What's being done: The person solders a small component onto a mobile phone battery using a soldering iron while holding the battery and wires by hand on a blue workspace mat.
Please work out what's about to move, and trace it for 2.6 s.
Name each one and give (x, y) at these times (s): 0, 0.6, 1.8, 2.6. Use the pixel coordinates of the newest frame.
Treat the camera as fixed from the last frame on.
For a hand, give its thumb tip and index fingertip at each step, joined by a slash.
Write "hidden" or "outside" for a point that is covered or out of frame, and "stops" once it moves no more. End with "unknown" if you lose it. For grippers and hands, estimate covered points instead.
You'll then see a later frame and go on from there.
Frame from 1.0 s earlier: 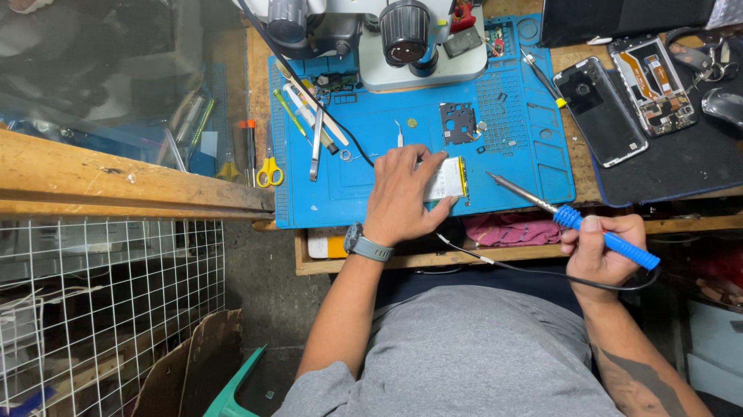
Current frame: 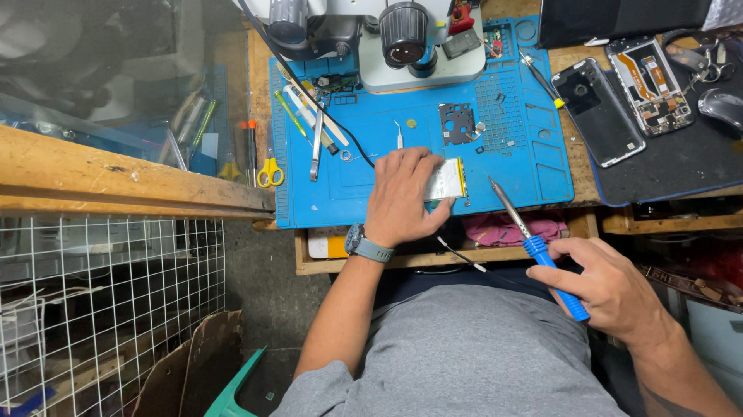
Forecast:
blue-handled soldering iron with black cord: (537, 249) (542, 258) (500, 183) (225, 32)
left hand: (450, 201)/(439, 159) (453, 198)/(439, 154) (353, 253)/(330, 223) outside/(268, 332)
right hand: (551, 288)/(533, 271) (568, 305)/(541, 287) (506, 194)/(501, 183) (215, 38)/outside

